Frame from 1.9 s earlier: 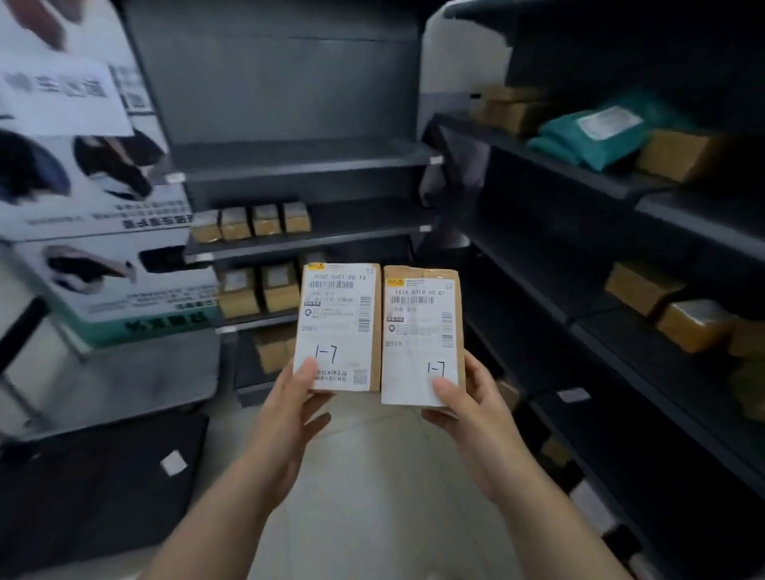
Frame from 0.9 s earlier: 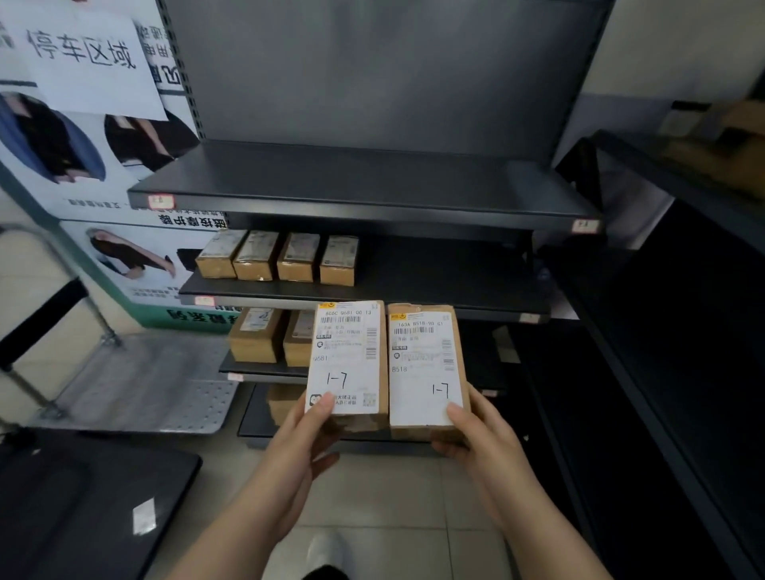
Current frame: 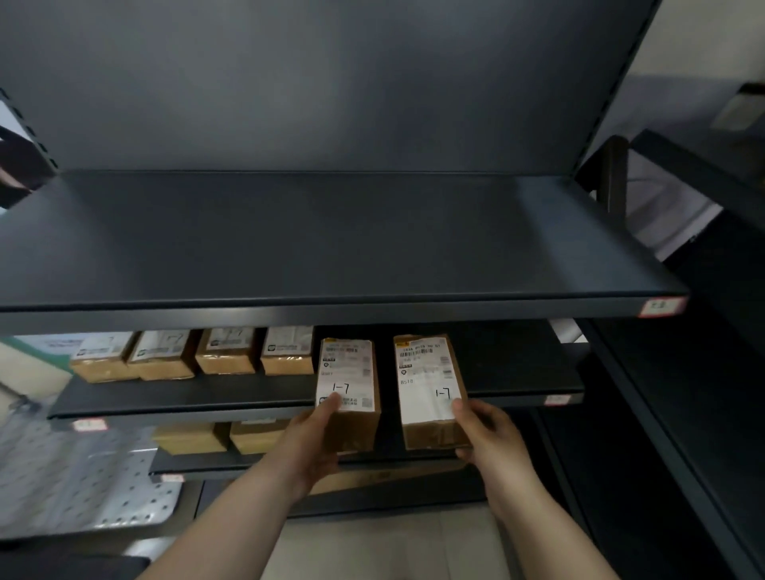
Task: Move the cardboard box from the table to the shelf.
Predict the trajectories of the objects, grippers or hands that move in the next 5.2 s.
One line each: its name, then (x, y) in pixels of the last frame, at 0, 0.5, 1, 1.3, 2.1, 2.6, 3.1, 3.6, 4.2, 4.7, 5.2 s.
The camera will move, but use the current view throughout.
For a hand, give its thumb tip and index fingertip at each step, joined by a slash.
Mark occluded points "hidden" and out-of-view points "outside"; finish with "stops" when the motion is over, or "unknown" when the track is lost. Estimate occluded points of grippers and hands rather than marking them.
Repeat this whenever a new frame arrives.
small 1-7 box with QR label: (347, 392) (351, 368) (352, 359) (351, 357) (349, 348) stops
small 1-7 cardboard box: (430, 390) (427, 373) (414, 367) (414, 355) (409, 343) stops
left hand: (343, 397)/(338, 404) (348, 390)/(324, 368) (377, 403)/(365, 361) (375, 398)/(365, 354) (390, 397)/(384, 353) (493, 567)/(514, 513) unknown
right hand: (455, 399)/(458, 398) (449, 376)/(450, 376) (423, 396)/(438, 362) (393, 400)/(404, 360) (400, 393)/(416, 356) outside unknown

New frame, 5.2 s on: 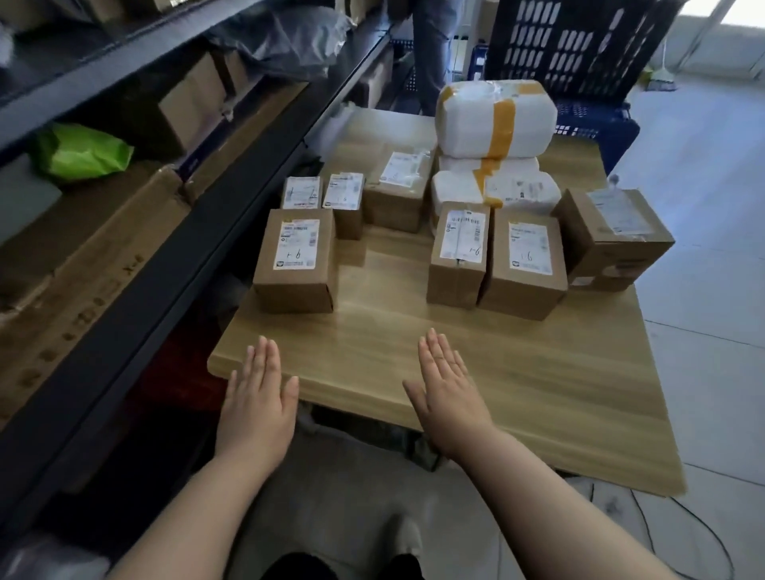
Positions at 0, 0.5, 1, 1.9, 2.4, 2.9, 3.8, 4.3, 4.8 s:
wide 1-6 cardboard box: (298, 259) (298, 259) (303, 258) (120, 151) hidden hidden hidden hidden hidden
left hand: (292, 371)/(265, 334) (243, 286)/(223, 265) (270, 265)/(273, 274) (123, 257)/(17, 235) unknown
right hand: (406, 373)/(423, 330) (319, 284)/(339, 258) (309, 268)/(332, 264) (254, 223)/(239, 126) unknown

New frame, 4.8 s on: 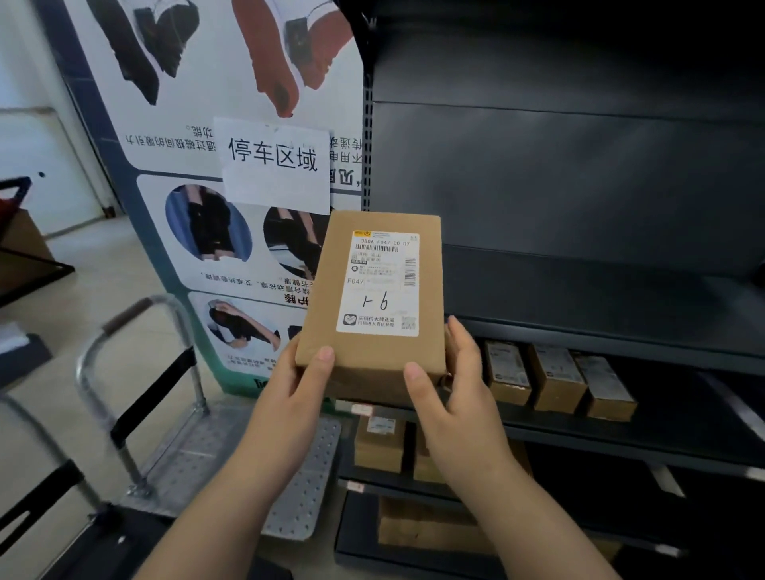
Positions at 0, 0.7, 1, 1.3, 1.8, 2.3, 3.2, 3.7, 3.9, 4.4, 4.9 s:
wide 1-6 cardboard box: (377, 301) (379, 253) (379, 242) (376, 223) (380, 219) (380, 213) hidden hidden hidden hidden hidden
left hand: (326, 343)/(322, 324) (347, 250)/(339, 257) (353, 235)/(344, 234) (370, 241)/(366, 219) (379, 239)/(376, 217) (392, 230)/(390, 213) unknown
right hand: (406, 361)/(446, 306) (402, 265)/(420, 244) (399, 257)/(419, 236) (383, 245)/(403, 213) (385, 249)/(406, 226) (392, 232)/(420, 204) unknown

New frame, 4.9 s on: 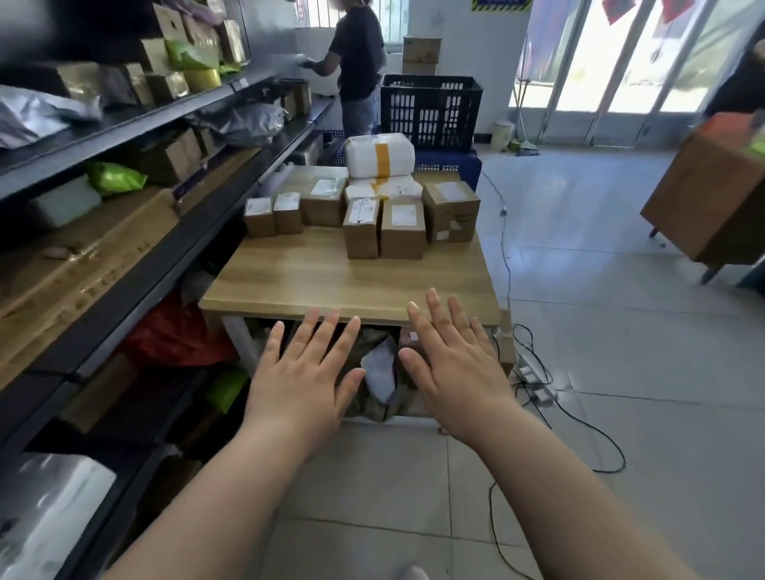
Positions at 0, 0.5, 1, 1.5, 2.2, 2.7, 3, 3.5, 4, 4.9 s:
narrow taped 1-6 cardboard box: (362, 227) (362, 227) (362, 227) (362, 227) (357, 208) (347, 162) (330, 169) (208, 210) hidden hidden
left hand: (358, 362)/(347, 326) (372, 279)/(359, 257) (352, 218)/(346, 198) (350, 216)/(345, 206) (344, 203)/(344, 201) (346, 168)/(336, 156) (346, 176)/(326, 163) (254, 232)/(204, 221) unknown
right hand: (407, 347)/(410, 295) (405, 253)/(406, 223) (376, 209)/(383, 194) (363, 213)/(374, 205) (357, 196)/(370, 193) (353, 163)/(363, 148) (349, 176)/(351, 159) (247, 226)/(231, 199) unknown

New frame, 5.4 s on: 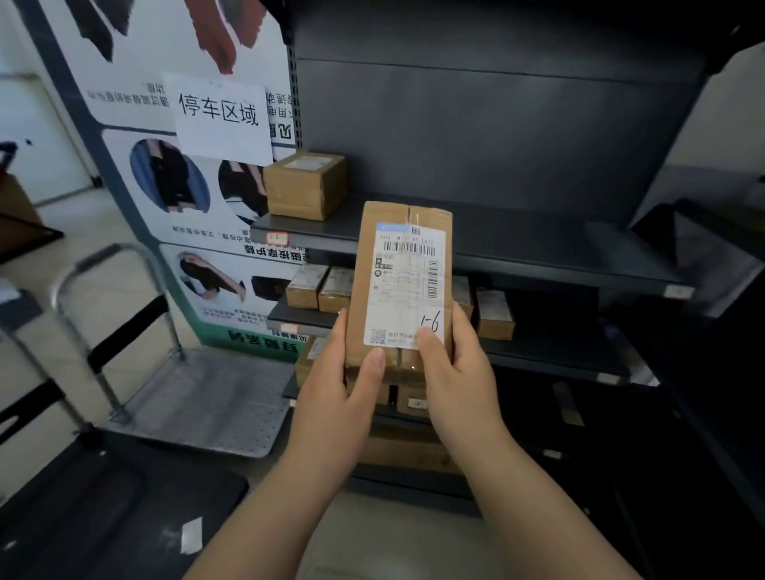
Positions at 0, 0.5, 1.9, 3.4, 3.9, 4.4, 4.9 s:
narrow taped 1-6 cardboard box: (402, 291) (335, 181) (353, 142) (322, 163) hidden hidden hidden
left hand: (381, 345)/(367, 299) (319, 209)/(319, 194) (359, 184)/(358, 166) (414, 318)/(452, 285) unknown
right hand: (423, 325)/(426, 288) (356, 209)/(375, 192) (364, 177)/(371, 155) (432, 328)/(486, 311) unknown

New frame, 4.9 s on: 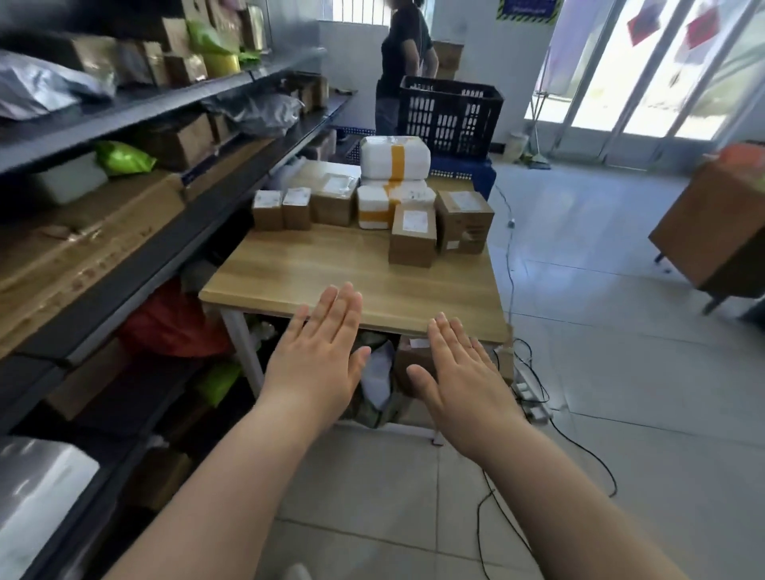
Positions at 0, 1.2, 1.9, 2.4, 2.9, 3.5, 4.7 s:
wide 1-6 cardboard box: (414, 234) (414, 234) (414, 234) (409, 257) (348, 211) outside hidden
left hand: (368, 334)/(352, 281) (347, 217)/(348, 203) (399, 233)/(393, 219) (388, 249)/(381, 250) (331, 208)/(329, 198) outside unknown
right hand: (411, 358)/(431, 310) (404, 222)/(416, 205) (415, 235)/(419, 225) (424, 251)/(435, 251) (377, 226)/(376, 211) (29, 312)/outside unknown

